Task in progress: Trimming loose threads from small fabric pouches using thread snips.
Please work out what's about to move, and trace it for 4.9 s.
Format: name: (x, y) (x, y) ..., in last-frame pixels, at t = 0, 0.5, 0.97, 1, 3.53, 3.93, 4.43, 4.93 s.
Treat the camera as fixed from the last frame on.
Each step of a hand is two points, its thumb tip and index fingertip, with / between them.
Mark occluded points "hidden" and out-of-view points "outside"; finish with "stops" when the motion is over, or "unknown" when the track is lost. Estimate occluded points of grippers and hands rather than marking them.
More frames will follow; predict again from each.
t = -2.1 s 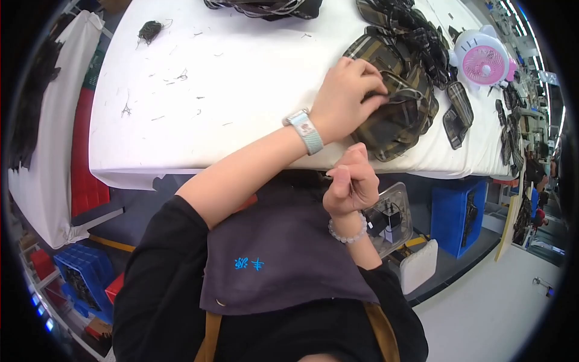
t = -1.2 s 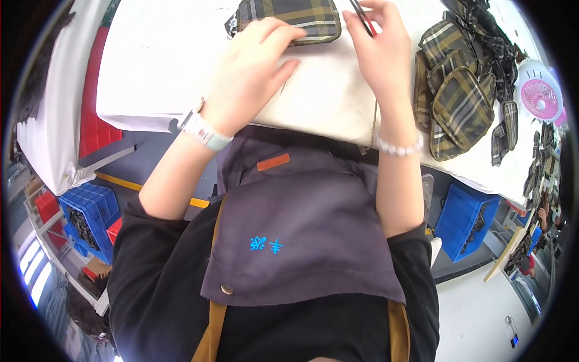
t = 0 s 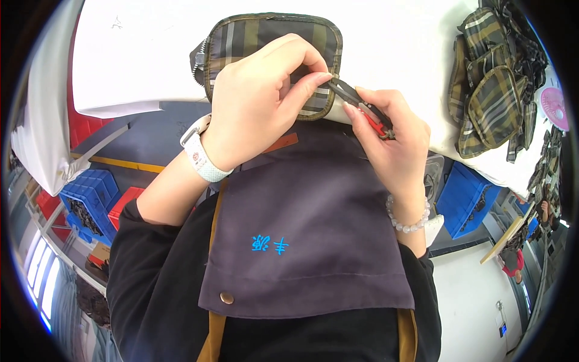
red and black thread snips: (364, 108) (365, 106) (371, 96) (371, 96) (371, 93) (381, 92) (376, 93) (375, 96)
left hand: (316, 77)/(314, 72) (314, 74)/(314, 69) (325, 77)/(328, 58) (326, 77)/(329, 57) unknown
right hand: (350, 107)/(361, 97) (352, 102)/(363, 97) (358, 93)/(368, 86) (358, 93)/(368, 86) (358, 97)/(367, 82) (366, 96)/(376, 80) (360, 90)/(368, 80) (361, 100)/(368, 84)

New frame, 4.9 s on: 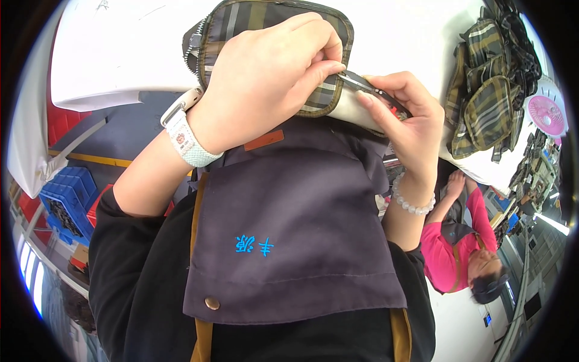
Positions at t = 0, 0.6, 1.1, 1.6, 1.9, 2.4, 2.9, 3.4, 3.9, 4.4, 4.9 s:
red and black thread snips: (376, 94) (379, 92) (373, 92) (383, 89) (383, 88) (382, 92) (379, 92) (378, 91) (382, 87) (393, 77) (389, 77)
left hand: (333, 64)/(327, 58) (329, 58)/(328, 47) (338, 83)/(346, 47) (339, 74)/(335, 58) (340, 68)/(333, 57) (325, 69)/(323, 58) (335, 68)/(330, 56) (333, 63)/(328, 55) (343, 59)/(333, 51) (343, 64)/(330, 57) (339, 75)/(334, 61)
right hand: (362, 97)/(369, 82) (364, 93)/(371, 82) (362, 93)/(370, 78) (367, 91)/(376, 79) (367, 87)/(376, 75) (367, 92)/(376, 80) (364, 94)/(371, 83) (363, 92)/(368, 81) (368, 89)/(375, 77) (383, 83)/(391, 65) (379, 84)/(386, 63)

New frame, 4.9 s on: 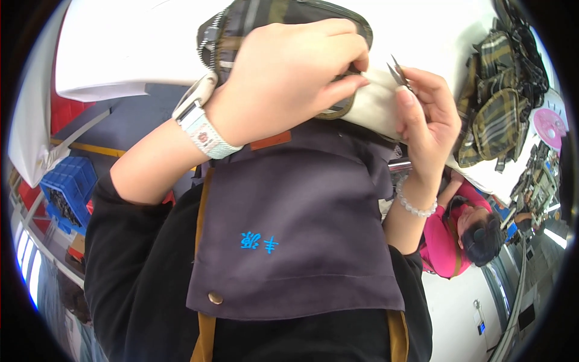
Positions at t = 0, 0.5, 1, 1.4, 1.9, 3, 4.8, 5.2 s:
red and black thread snips: (404, 84) (407, 87) (408, 93) (399, 99) (389, 108) (393, 112) (391, 98) (391, 98)
left hand: (357, 79)/(353, 65) (363, 82)/(354, 69) (357, 85)/(367, 63) (340, 79)/(366, 58) (349, 98)/(362, 61) (348, 91)/(345, 75) (337, 66)/(353, 48) (339, 81)/(361, 68)
right hand: (394, 90)/(403, 71) (397, 95)/(407, 73) (394, 97)/(406, 74) (380, 100)/(398, 77) (372, 105)/(385, 91) (377, 110)/(387, 95) (377, 96)/(387, 85) (376, 94)/(386, 84)

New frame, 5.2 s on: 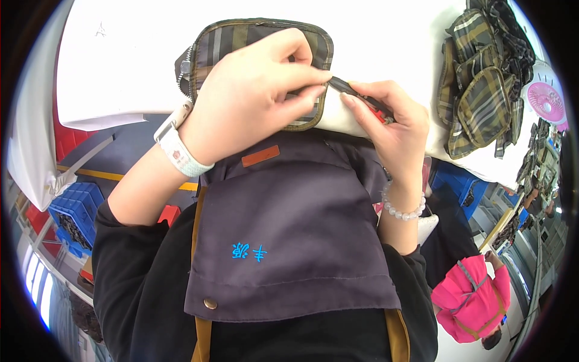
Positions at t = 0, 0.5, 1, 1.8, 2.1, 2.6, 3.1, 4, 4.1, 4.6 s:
olive plaid zippered pouch: (261, 73) (259, 73) (256, 75) (344, 22) (344, 29) (342, 32) (347, 33) (345, 36) stops
red and black thread snips: (364, 100) (363, 98) (373, 100) outside (411, 0) (416, 13) (417, 13) (408, 15) (405, 18) (407, 20)
left hand: (307, 91)/(325, 76) (304, 93)/(326, 65) (298, 84)/(306, 64) outside outside/(351, 6) (335, 13)/(345, 13) (331, 11)/(346, 13) (331, 23)/(341, 11) (333, 22)/(343, 11) (338, 13)/(349, 14)
right hand: (349, 98)/(357, 86) (349, 97)/(356, 86) (358, 100)/(367, 85) outside (393, 3)/(385, 12) (390, 14)/(386, 20) (392, 14)/(387, 22) (372, 20)/(387, 26) (373, 23)/(384, 25) (392, 34)/(387, 26)

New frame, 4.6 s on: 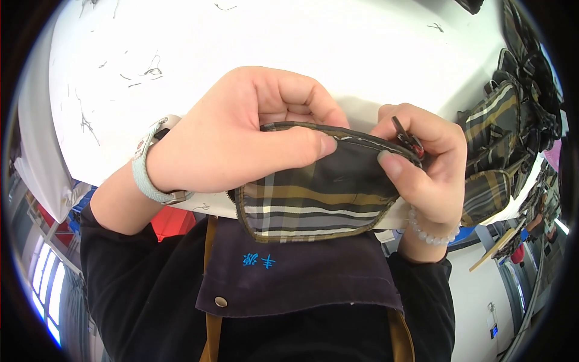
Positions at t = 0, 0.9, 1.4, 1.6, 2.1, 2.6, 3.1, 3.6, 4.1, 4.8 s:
olive plaid zippered pouch: (321, 183) (314, 176) (310, 181) (309, 184) (311, 195) (312, 202) (309, 187) (316, 185) (318, 188) (327, 176)
red and black thread snips: (408, 140) (410, 151) (389, 154) (391, 141) (395, 136) (394, 139) (400, 131) (398, 143) (401, 152) (403, 128)
left hand: (319, 145)/(335, 137) (325, 130)/(331, 130) (326, 145)/(335, 140) (323, 148)/(329, 144) (320, 142)/(317, 155) (324, 136)/(323, 160) (308, 136)/(319, 146) (313, 154)/(322, 145) (323, 166)/(326, 156) (328, 151)/(325, 142)
right hand: (383, 159)/(379, 150) (365, 139)/(376, 123) (367, 142)/(365, 120) (370, 142)/(368, 132) (366, 139)/(361, 139) (366, 142)/(359, 142) (368, 135)/(364, 134) (369, 152)/(368, 139) (360, 170)/(365, 150) (376, 162)/(364, 142)

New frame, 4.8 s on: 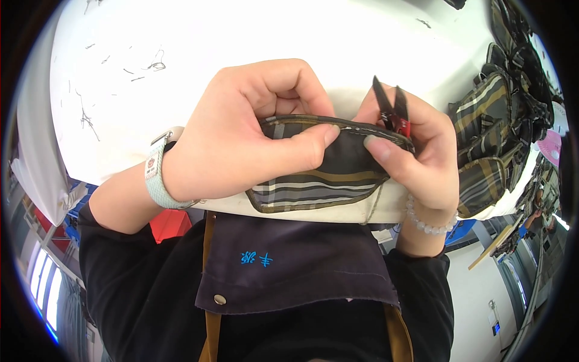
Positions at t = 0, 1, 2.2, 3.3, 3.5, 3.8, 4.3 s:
olive plaid zippered pouch: (324, 164) (316, 169) (319, 171) stops
red and black thread snips: (394, 116) (393, 117) (397, 125) (397, 110) (396, 114) (393, 113) (398, 104)
left hand: (324, 139)/(321, 130) (318, 150)/(313, 147) (321, 150)/(318, 145) (320, 154)/(321, 145) (322, 152)/(319, 145) (320, 156)/(314, 147) (314, 156)/(320, 143)
right hand: (370, 148)/(358, 131) (354, 134)/(354, 130) (357, 137)/(358, 135) (355, 132)/(351, 126) (353, 134)/(353, 131) (350, 136)/(350, 132) (359, 129)/(356, 129)

